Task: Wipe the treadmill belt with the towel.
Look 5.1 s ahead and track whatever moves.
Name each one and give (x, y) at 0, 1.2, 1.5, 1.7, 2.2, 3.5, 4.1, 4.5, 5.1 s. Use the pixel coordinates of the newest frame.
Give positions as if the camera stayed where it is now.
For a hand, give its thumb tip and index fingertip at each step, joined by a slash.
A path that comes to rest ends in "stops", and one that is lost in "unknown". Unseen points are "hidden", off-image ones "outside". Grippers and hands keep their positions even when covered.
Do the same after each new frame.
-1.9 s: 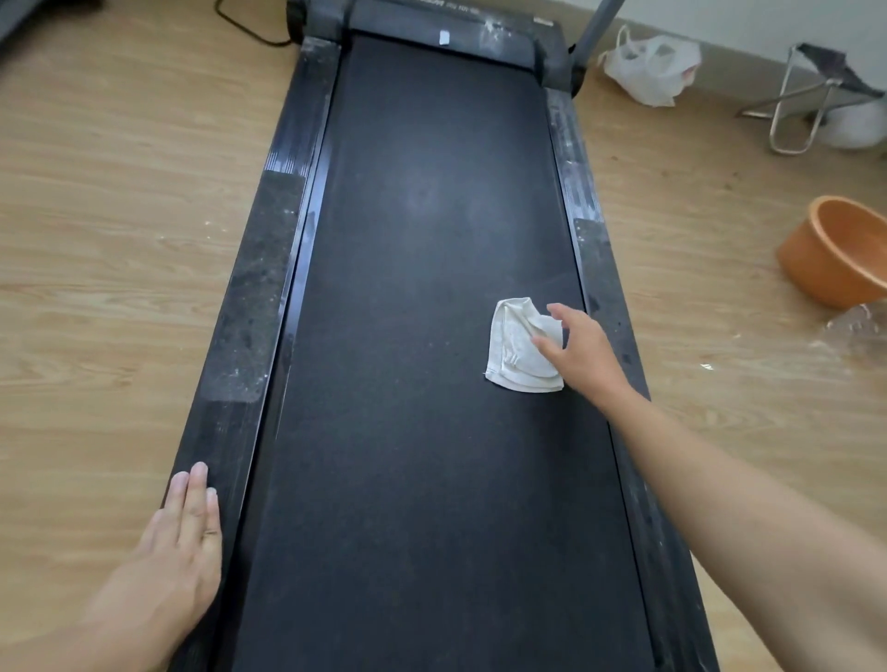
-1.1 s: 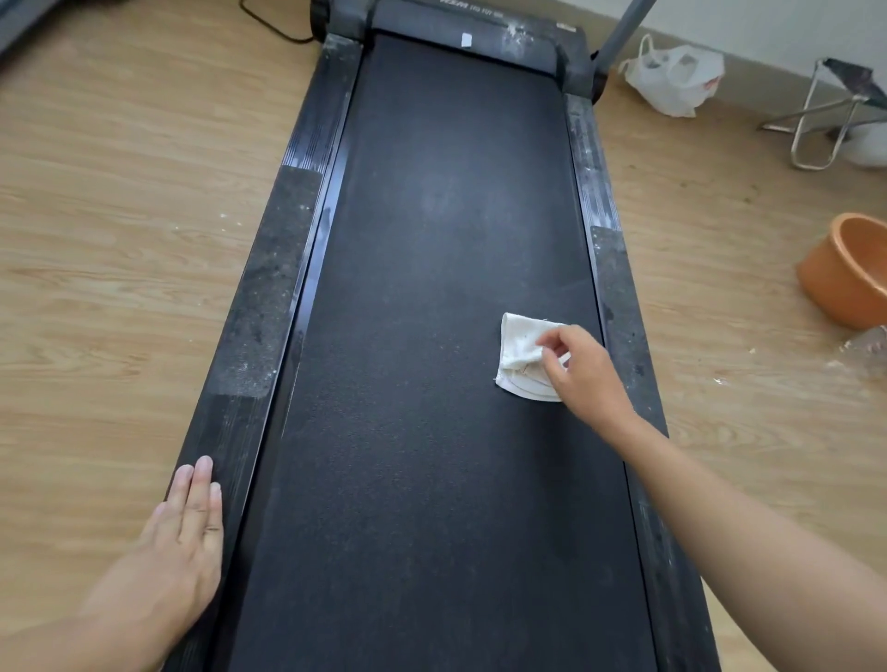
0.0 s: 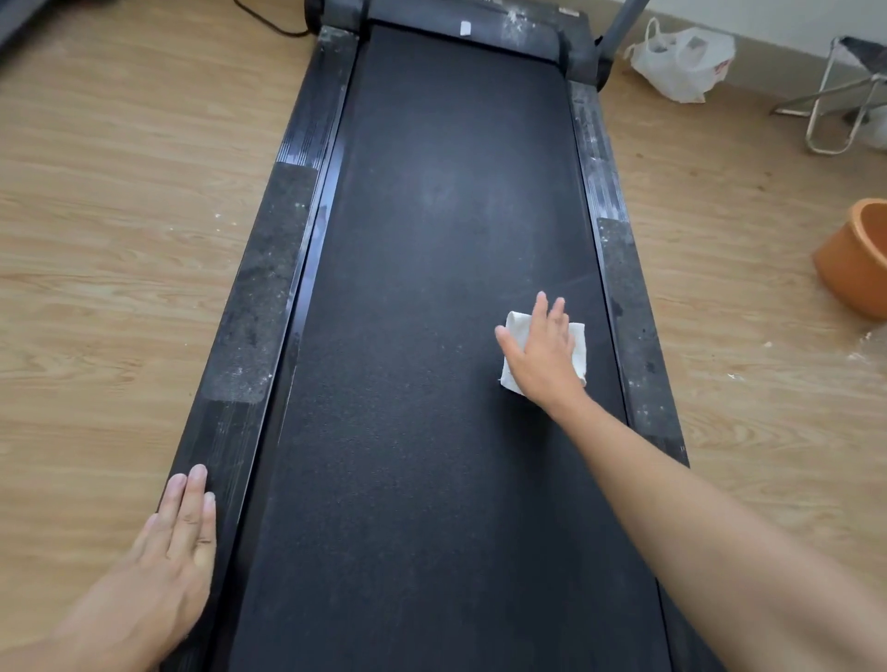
white towel: (543, 352) (339, 251) (534, 277) (566, 283) (373, 295) (589, 366) (486, 405) (396, 427) (609, 516)
right hand: (502, 331)/(537, 299) (303, 249)/(323, 220) (522, 267)/(537, 246) (548, 274)/(579, 261) (354, 287)/(362, 256) (542, 337)/(587, 336) (445, 424)/(462, 367) (329, 467)/(371, 393) (543, 516)/(593, 465)

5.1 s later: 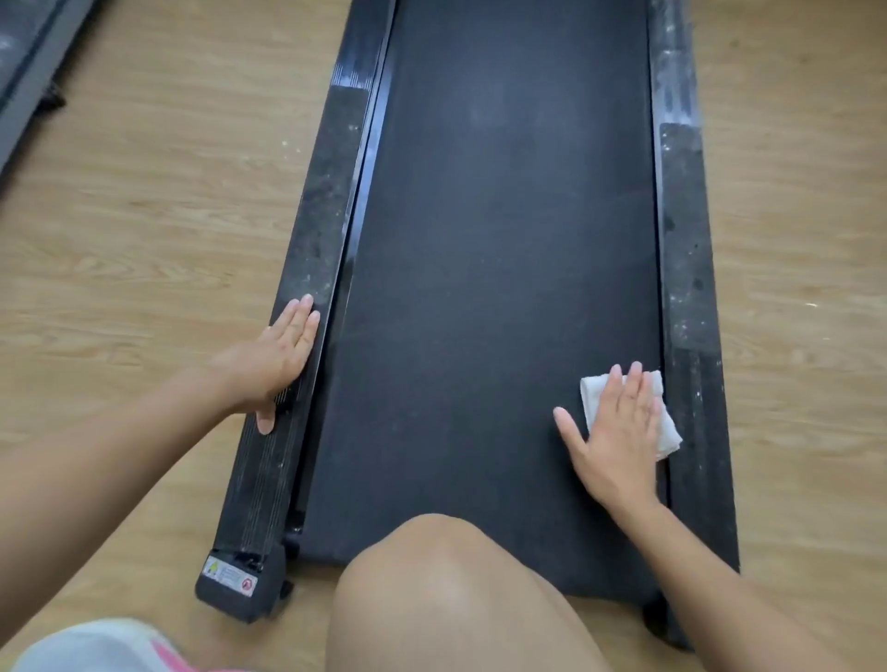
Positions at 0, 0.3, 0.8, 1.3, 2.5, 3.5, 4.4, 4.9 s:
white towel: (629, 414) (362, 408) (603, 468) (444, 475) (624, 552) (627, 540) (332, 168) outside
left hand: (273, 431)/(298, 304) (272, 436)/(303, 305) (260, 444)/(302, 311) (264, 440)/(308, 310) (260, 441)/(303, 311) (286, 430)/(303, 312) (314, 85)/(319, 42) outside
right hand: (564, 407)/(621, 371) (311, 463)/(329, 385) (524, 466)/(591, 422) (407, 534)/(413, 450) (553, 555)/(615, 504) (596, 593)/(557, 558) (344, 151)/(342, 155) outside

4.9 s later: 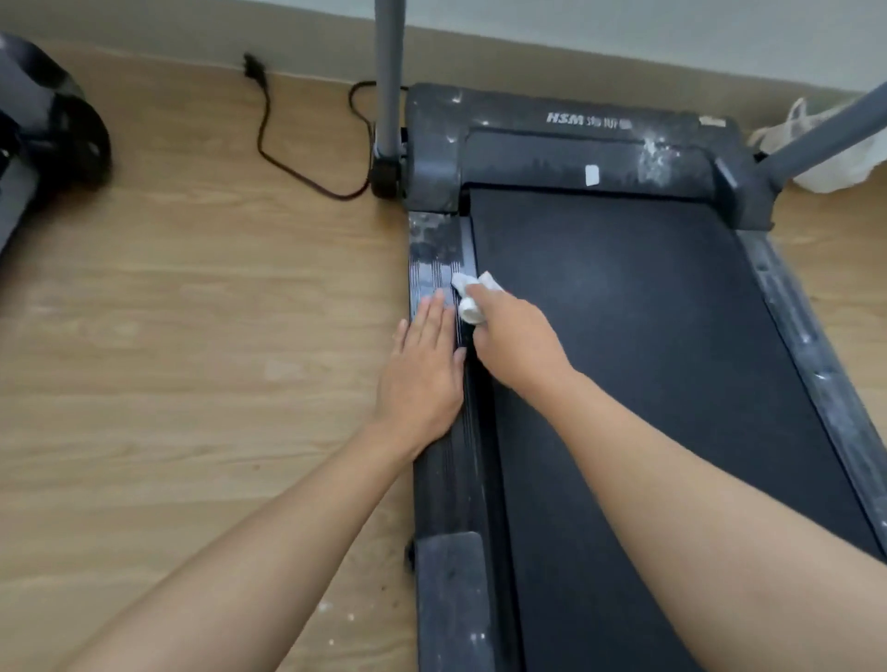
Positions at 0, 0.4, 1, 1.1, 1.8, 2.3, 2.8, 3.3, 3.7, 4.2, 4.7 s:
white towel: (475, 295) (471, 222) (500, 556) (512, 655) (464, 239) (487, 486) outside outside outside outside outside
left hand: (454, 346)/(443, 305) (450, 346)/(444, 306) (449, 347)/(444, 306) (443, 351)/(436, 311) (422, 378)/(431, 328) (424, 387)/(435, 341) (469, 654)/(446, 580) outside outside outside outside
right hand: (490, 319)/(467, 278) (496, 245)/(468, 214) (507, 544)/(502, 545) (510, 634)/(515, 647) (478, 252)/(473, 240) (517, 487)/(503, 472) outside outside outside outside outside

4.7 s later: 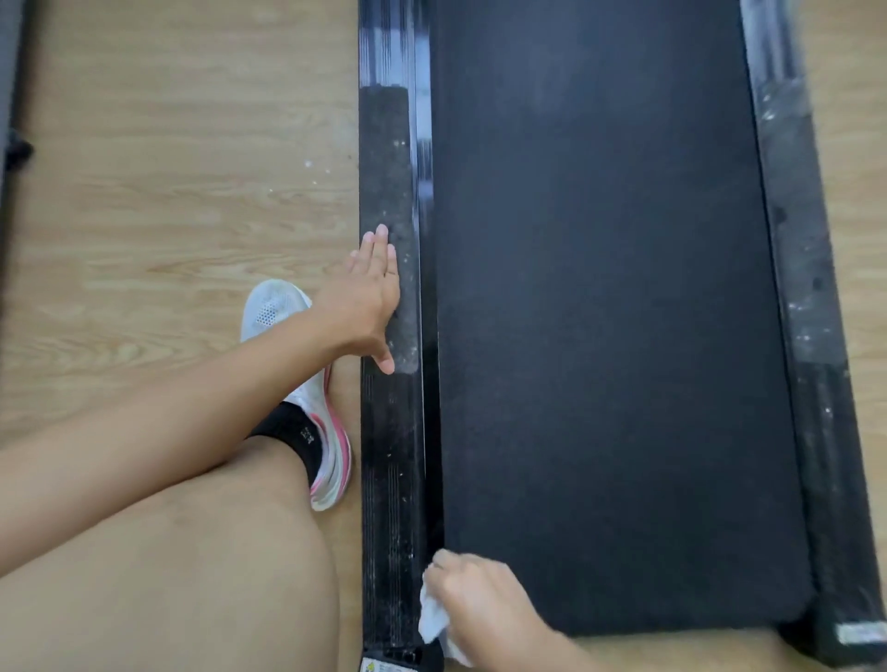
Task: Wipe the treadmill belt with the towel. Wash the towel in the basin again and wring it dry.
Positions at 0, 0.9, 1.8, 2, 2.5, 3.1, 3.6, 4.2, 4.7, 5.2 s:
white towel: (437, 617) (555, 287) hidden hidden hidden hidden hidden outside outside outside
left hand: (397, 377)/(383, 239) (404, 297)/(410, 209) unknown
right hand: (467, 671)/(448, 630) (586, 281)/(577, 257) unknown

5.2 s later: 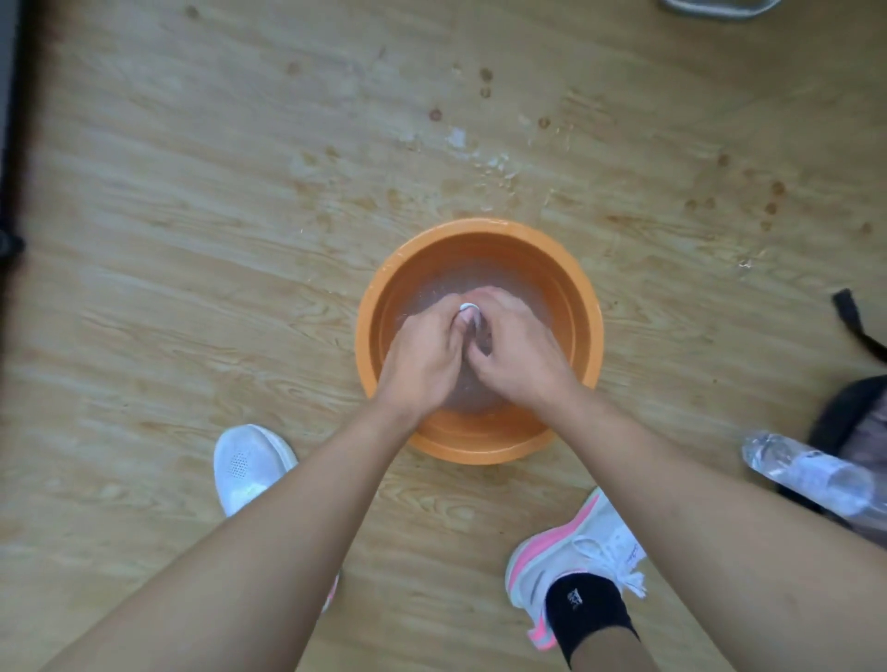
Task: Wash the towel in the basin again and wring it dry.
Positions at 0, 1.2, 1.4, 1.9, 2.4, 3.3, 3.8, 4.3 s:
white towel: (470, 319) (465, 341) (471, 335) (490, 334) (462, 330) (453, 321) (470, 311) (465, 324)
left hand: (465, 309)/(465, 330) (411, 275)/(424, 300) (439, 270)/(444, 300) (446, 355)/(433, 359) (440, 311)/(438, 295) (429, 311)/(437, 333) (450, 281)/(473, 307) (427, 317)/(422, 327)
right hand: (465, 331)/(457, 316) (483, 358)/(519, 373) (507, 342)/(516, 367) (538, 315)/(540, 337) (474, 343)/(492, 346) (454, 305)/(467, 309) (460, 305)/(461, 309) (490, 288)/(497, 288)

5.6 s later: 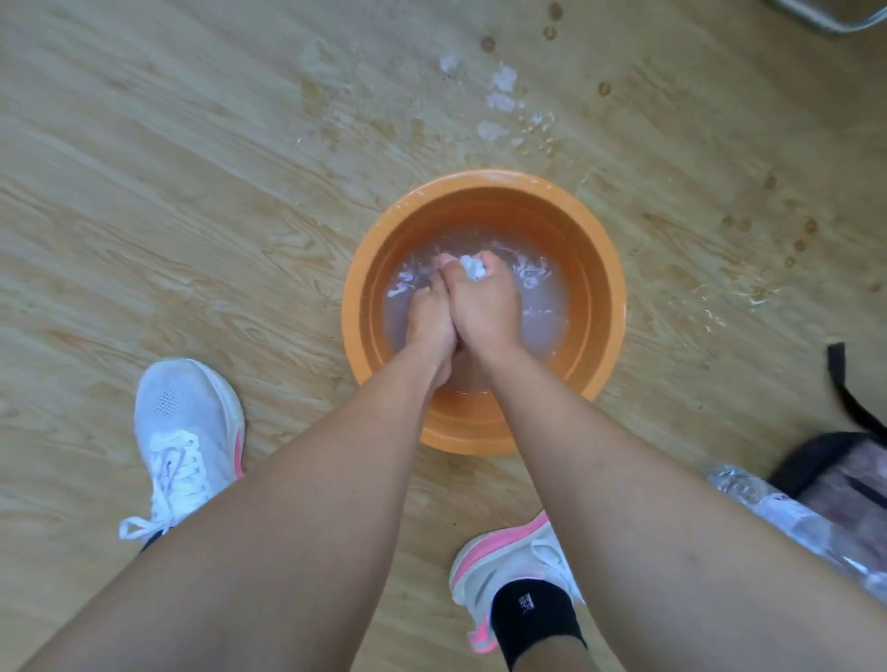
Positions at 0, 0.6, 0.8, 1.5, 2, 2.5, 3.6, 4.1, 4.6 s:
white towel: (471, 270) (474, 302) (472, 275) (473, 290) (460, 311) (476, 290) (479, 292) (462, 292) (469, 281)
left hand: (443, 258)/(473, 289) (429, 283)/(432, 286) (456, 281)/(477, 302) (447, 273)/(419, 272) (435, 283)/(448, 325) (440, 286)/(456, 306) (462, 290)/(477, 311) (434, 327)/(431, 338) (453, 284)/(434, 261)
right hand: (452, 257)/(457, 266) (494, 273)/(514, 277) (444, 263)/(458, 280) (496, 271)/(500, 294) (435, 266)/(459, 270) (457, 284)/(471, 301) (466, 259)/(466, 277) (535, 283)/(527, 311) (481, 285)/(506, 280)

